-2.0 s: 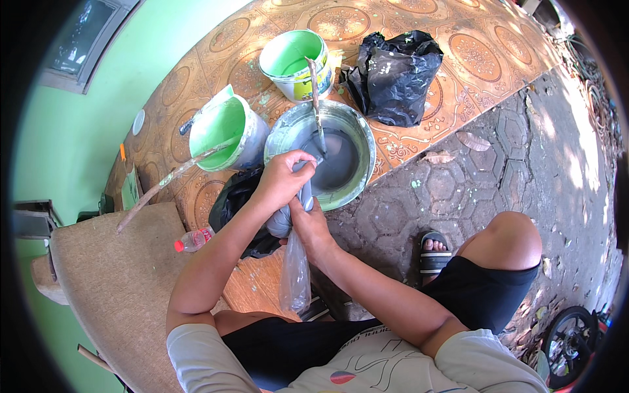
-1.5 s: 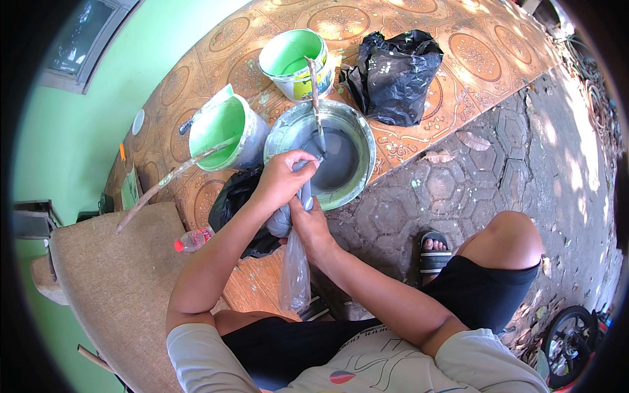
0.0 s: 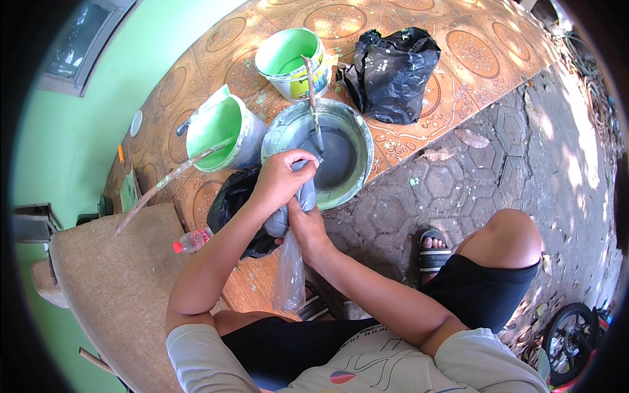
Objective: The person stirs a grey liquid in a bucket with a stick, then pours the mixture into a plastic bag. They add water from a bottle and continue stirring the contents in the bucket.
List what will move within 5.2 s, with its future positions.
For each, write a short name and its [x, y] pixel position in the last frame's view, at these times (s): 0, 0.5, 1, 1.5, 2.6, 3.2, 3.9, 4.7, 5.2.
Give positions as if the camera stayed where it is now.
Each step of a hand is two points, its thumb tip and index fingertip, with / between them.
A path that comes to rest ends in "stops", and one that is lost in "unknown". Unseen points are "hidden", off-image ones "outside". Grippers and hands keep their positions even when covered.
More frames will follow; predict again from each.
clear plastic bag of grey material: [289, 212] [289, 212] [289, 211] [290, 211] [283, 206] [201, 240] [221, 233] [240, 223] [240, 224]
left hand: [314, 166]/[313, 161] [315, 165]/[312, 159] [315, 161]/[313, 157] [313, 160]/[312, 157] [300, 151]/[300, 149] [217, 169]/[218, 162] [221, 187]/[222, 181] [241, 206]/[241, 203] [244, 213]/[245, 211]
right hand: [288, 190]/[289, 194] [289, 189]/[286, 195] [290, 189]/[286, 197] [290, 190]/[289, 196] [274, 196]/[284, 189] [243, 211]/[264, 186] [267, 215]/[271, 203] [282, 209]/[281, 194] [282, 213]/[276, 209]

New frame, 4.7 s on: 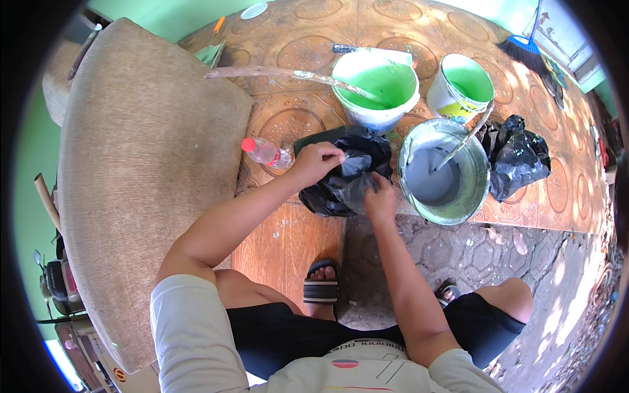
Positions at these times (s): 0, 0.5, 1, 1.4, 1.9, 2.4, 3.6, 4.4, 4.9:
clear plastic bag of grey material: [355, 175] [352, 177] [354, 178] [355, 177] [355, 177] [355, 177] [413, 182] stops
short wooden stirring stick: [466, 140] [466, 140] [466, 140] [466, 140] [466, 140] [466, 140] [466, 133] [470, 176] [469, 179]
left hand: [344, 157]/[342, 155] [337, 166]/[336, 163] [336, 169]/[336, 166] [338, 170]/[337, 166] [337, 160]/[329, 159] [334, 151]/[327, 152] [408, 150]/[382, 138] [417, 149]/[399, 147] [430, 140]/[413, 136]
right hand: [369, 187]/[374, 174] [370, 191]/[365, 184] [369, 193]/[366, 187] [366, 193]/[366, 186] [365, 194]/[365, 185] [362, 199]/[365, 187] [466, 117]/[478, 115] [472, 164]/[472, 165] [473, 176]/[474, 176]

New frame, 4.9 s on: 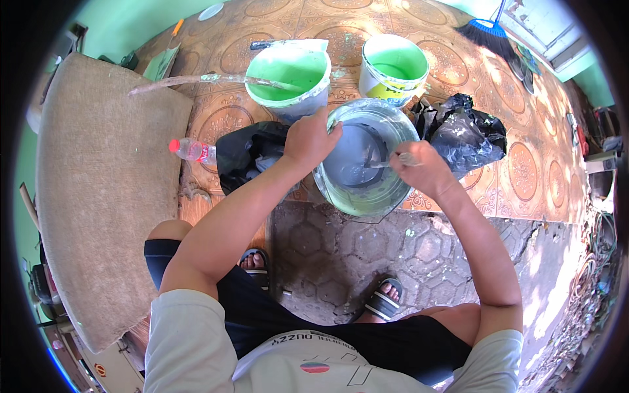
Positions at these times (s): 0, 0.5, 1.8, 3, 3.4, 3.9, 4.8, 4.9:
grey mixing bucket: [366, 157] [370, 158] [373, 161] stops
left hand: [341, 125]/[324, 123] [348, 126]/[332, 122] [354, 128]/[339, 121] [357, 128]/[344, 119] [359, 128]/[347, 118] stops

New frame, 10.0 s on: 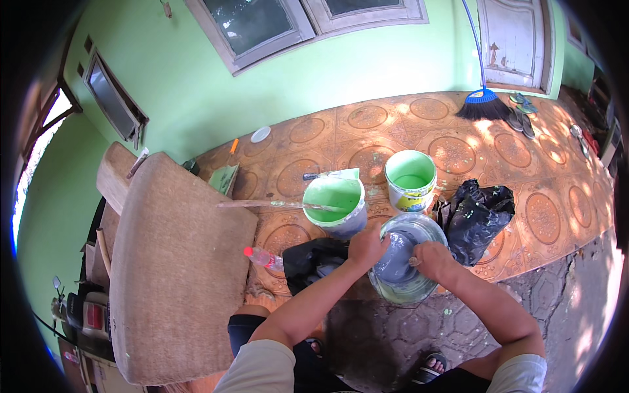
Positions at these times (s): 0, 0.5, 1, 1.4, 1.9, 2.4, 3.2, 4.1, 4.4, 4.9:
grey mixing bucket: [407, 258] [406, 258] [406, 258] [406, 258] [405, 258] [398, 252] stops
short wooden stirring stick: [412, 262] [410, 262] [410, 262] [412, 262] [418, 258] [418, 258] [423, 251] [419, 236] stops
left hand: [388, 235]/[378, 230] [388, 235]/[378, 230] [388, 235]/[378, 229] [389, 235]/[378, 229] [387, 233]/[378, 228] [373, 233]/[362, 234] [369, 233]/[348, 234] [262, 258]/[244, 251] [268, 258]/[258, 251] [257, 251]/[247, 245]
right hand: [412, 260]/[416, 259] [411, 261]/[416, 260] [412, 262]/[415, 260] [412, 260]/[418, 259] [417, 256]/[421, 255] [418, 254]/[422, 252] [422, 243]/[431, 246] [422, 224]/[432, 224] [425, 231]/[437, 227] [430, 241]/[449, 245]

